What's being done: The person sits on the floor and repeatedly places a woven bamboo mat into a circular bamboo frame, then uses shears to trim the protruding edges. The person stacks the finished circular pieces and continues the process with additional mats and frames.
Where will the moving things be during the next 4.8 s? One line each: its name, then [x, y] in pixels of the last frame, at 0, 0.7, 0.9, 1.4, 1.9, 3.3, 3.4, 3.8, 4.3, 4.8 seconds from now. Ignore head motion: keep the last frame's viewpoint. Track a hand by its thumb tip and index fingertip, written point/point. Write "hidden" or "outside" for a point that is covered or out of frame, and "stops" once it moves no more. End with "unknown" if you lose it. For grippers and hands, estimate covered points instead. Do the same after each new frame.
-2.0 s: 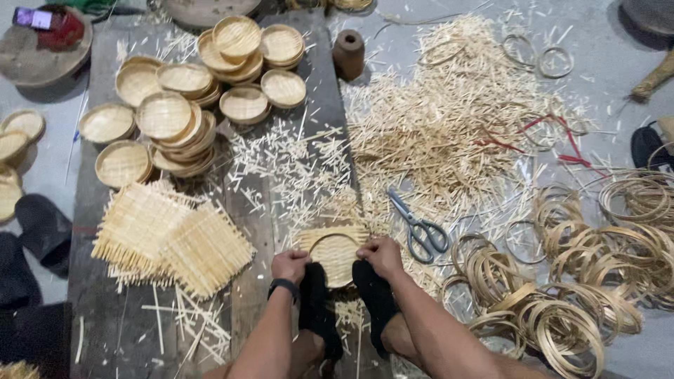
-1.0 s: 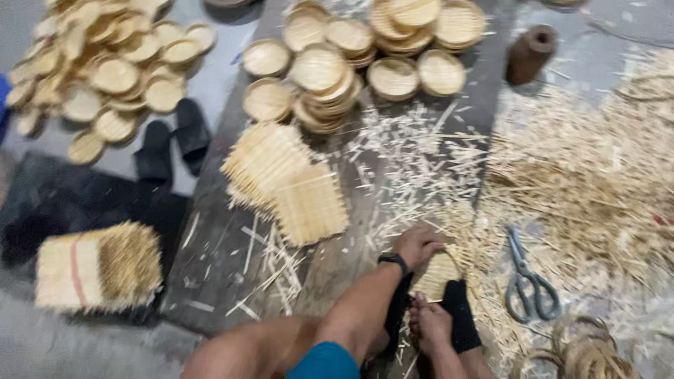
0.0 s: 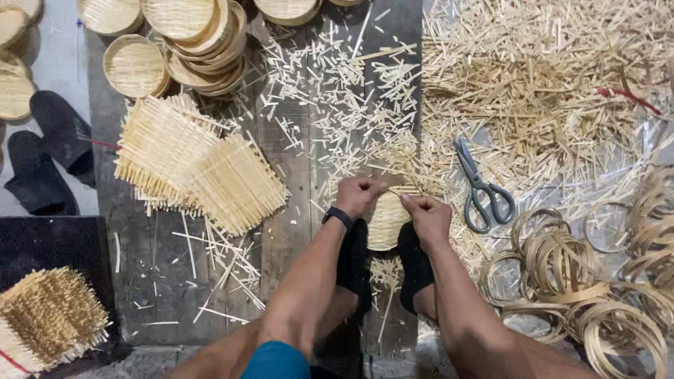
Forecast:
metal shears with dark handles: [479, 186] [479, 186] [479, 186] [479, 186] [479, 169] [452, 187] [451, 188] [450, 186] [445, 183] [441, 183]
woven bamboo mat: [386, 218] [400, 217] [394, 205] [421, 199] [410, 192] [435, 175] [428, 176] [431, 176] [426, 177] [428, 184]
thin bamboo ring: [388, 219] [390, 212] [383, 203] [393, 187] [378, 192] [409, 180] [404, 181] [401, 181] [397, 182] [397, 187]
round wooden mold with block base: hidden hidden hidden [382, 176] [370, 191] [403, 182] [399, 184] [396, 185] [392, 185] [391, 190]
left hand: [384, 188]/[379, 189] [362, 193]/[362, 195] [367, 188]/[364, 194] [396, 212]/[404, 196] [391, 209]/[377, 172] [419, 197]/[397, 160] [413, 201]/[395, 160] [405, 208]/[406, 161] [401, 203]/[396, 167] [388, 207]/[406, 177]
right hand: [404, 199]/[407, 205] [376, 179]/[390, 181] [396, 166]/[406, 159] [479, 211]/[486, 201] [467, 208]/[488, 185] [465, 211]/[478, 199] [475, 206]/[477, 200] [470, 202]/[473, 195] [454, 200]/[472, 186] [443, 199]/[459, 189]

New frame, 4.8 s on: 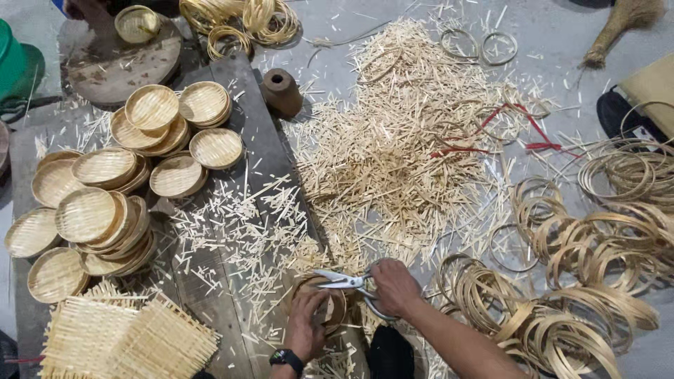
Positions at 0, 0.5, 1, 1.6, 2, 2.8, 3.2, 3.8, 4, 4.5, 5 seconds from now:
metal shears with dark handles: [356, 282] [352, 284] [362, 290] [355, 299] [359, 302] [364, 301] [380, 280] stops
woven bamboo mat: [320, 301] [313, 306] [316, 311] [317, 317] [317, 325] [310, 329] hidden hidden hidden [318, 339] [311, 345]
thin bamboo ring: [319, 302] [313, 307] [316, 312] [317, 318] [317, 326] [310, 329] [322, 338] [325, 338] [323, 340] [318, 339] [311, 345]
round wooden mold with block base: [321, 304] [313, 308] [318, 315] [322, 322] [321, 331] [317, 342] [328, 348] [326, 339] [327, 343] [333, 345] [319, 355]
left hand: [319, 324]/[323, 289] [328, 321]/[314, 292] [330, 332]/[306, 297] [322, 339]/[314, 304] [335, 341]/[327, 307] [324, 365]/[330, 330] [307, 324]/[305, 319] [303, 351]/[308, 349] [313, 365]/[317, 363] [323, 352]/[310, 342] [308, 336]/[307, 338]
right hand: [366, 295]/[378, 278] [375, 288]/[374, 275] [372, 301]/[380, 282] [379, 303]/[385, 291] [379, 306]/[381, 290] [375, 309]/[386, 300] [345, 327]/[346, 317] [353, 338]/[354, 344] [349, 337]/[354, 345] [335, 363]/[342, 348] [316, 376]/[325, 349]

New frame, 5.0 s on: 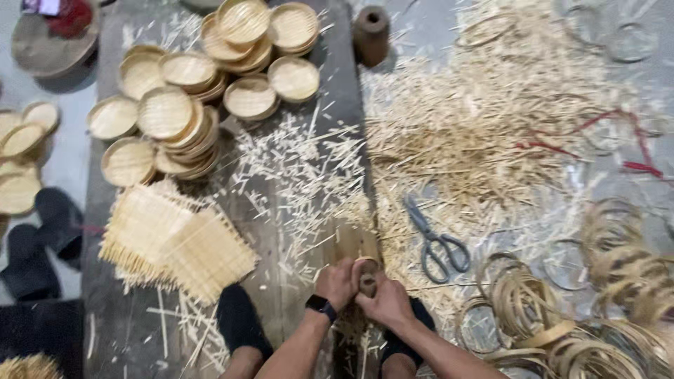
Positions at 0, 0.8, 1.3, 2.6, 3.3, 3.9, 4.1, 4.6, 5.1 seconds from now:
woven bamboo mat: [365, 270] [290, 184] [253, 65] stops
thin bamboo ring: [365, 270] [290, 184] [253, 65] stops
round wooden mold with block base: [368, 280] [386, 287] [352, 283] [347, 269] [347, 269] hidden hidden hidden hidden
woven bamboo mat: [209, 254] [209, 254] [209, 254] [204, 244] [284, 251] [340, 268] [348, 267] [352, 258] [352, 258]
left hand: [362, 261]/[358, 263] [253, 194]/[270, 184] [337, 269]/[335, 267] [190, 253]/[165, 249] [251, 253]/[234, 239] [317, 271]/[308, 265] [323, 273]/[310, 267] [304, 246]/[299, 238] [351, 250]/[369, 241]
right hand: [360, 295]/[372, 277] [388, 295]/[389, 292] [373, 275]/[365, 275] [369, 283]/[367, 290] [383, 252]/[373, 251] [369, 268]/[375, 257] [396, 269]/[404, 257] [583, 305]/[589, 301] [438, 251]/[450, 230]

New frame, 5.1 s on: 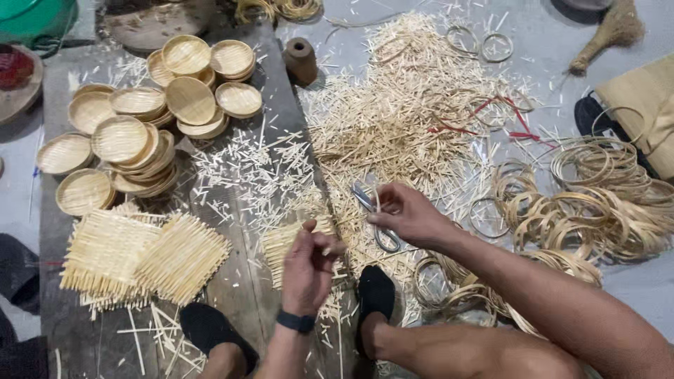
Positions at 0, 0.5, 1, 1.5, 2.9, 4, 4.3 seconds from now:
thin bamboo ring: [377, 208] [322, 245] [338, 273] [337, 287] [310, 254] [315, 257] [313, 258]
left hand: [301, 233]/[315, 223] [278, 230]/[283, 253] [302, 205]/[319, 241] [285, 215]/[302, 254] [281, 253]/[277, 251] [291, 264]/[285, 261] [286, 260]/[286, 261]
right hand: [368, 218]/[374, 203] [328, 217]/[328, 207] [315, 237]/[317, 233] [308, 246]/[308, 242] [329, 239]/[333, 236] stops

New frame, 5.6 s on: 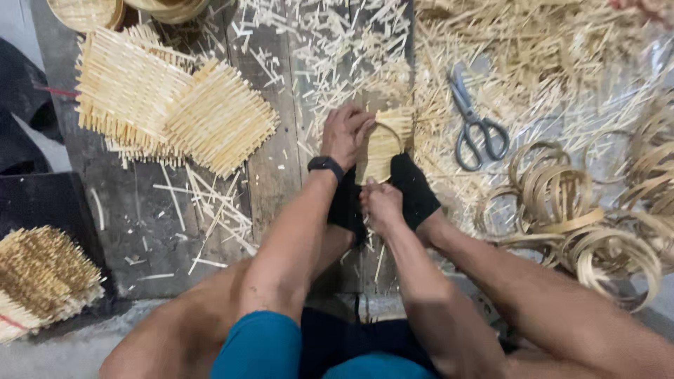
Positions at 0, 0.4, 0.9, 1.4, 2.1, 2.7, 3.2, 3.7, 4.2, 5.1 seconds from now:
metal shears with dark handles: [472, 120] [472, 120] [472, 120] [472, 120] [475, 115] [444, 147] [455, 129] [448, 125] stops
round wooden mold with block base: hidden hidden hidden [376, 102] [379, 112] [391, 134] [396, 135] [399, 132] [396, 133] [394, 140]
woven bamboo mat: [383, 147] [385, 150] [373, 157] [388, 109] [383, 106] [388, 131] [394, 134] [396, 129] [395, 132] [391, 138]
thin bamboo ring: [375, 154] [376, 155] [372, 161] [383, 112] [378, 108] [388, 134] [394, 135] [395, 130] [396, 133] [392, 138]
left hand: [370, 122]/[371, 116] [371, 119]/[370, 117] [365, 123]/[361, 126] [372, 131]/[375, 130] [389, 134]/[387, 101] [396, 154]/[394, 117] [389, 157]/[408, 126] [407, 150]/[396, 109] [406, 155]/[403, 119] [395, 160]/[408, 129]
right hand: [368, 179]/[363, 190] [367, 181]/[363, 196] [389, 141]/[391, 150] [537, 98]/[551, 97] [472, 150]/[478, 135] [446, 167]/[462, 159] [459, 151]/[477, 136] [448, 148]/[471, 136] [451, 143]/[466, 129] [453, 145]/[465, 134]

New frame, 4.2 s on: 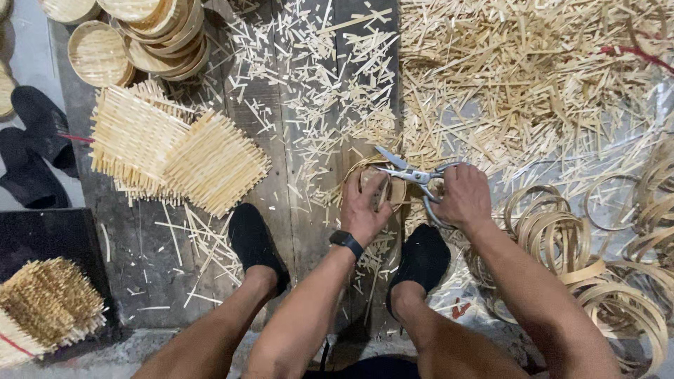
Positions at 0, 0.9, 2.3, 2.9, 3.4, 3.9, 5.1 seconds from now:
metal shears with dark handles: [418, 177] [418, 183] [472, 150] [464, 159] stops
round wooden mold with block base: [376, 186] [372, 195] [373, 198] [378, 208] [368, 215] [366, 195] [399, 214]
woven bamboo mat: [376, 185] [371, 191] hidden hidden hidden hidden [252, 32]
thin bamboo ring: [376, 186] [371, 192] [374, 196] [377, 208] [370, 215] [364, 198] [252, 32]
left hand: [387, 207]/[382, 174] [374, 213]/[385, 185] [363, 169]/[359, 160] [368, 179]/[365, 178] [346, 221]/[351, 224] [351, 209]/[352, 199] [232, 99]/[255, 91]
right hand: [438, 194]/[455, 181] [440, 196]/[454, 185] [458, 179]/[472, 170] [401, 202]/[399, 204] [396, 218]/[398, 220] [386, 211]/[389, 216] [422, 209]/[397, 213]

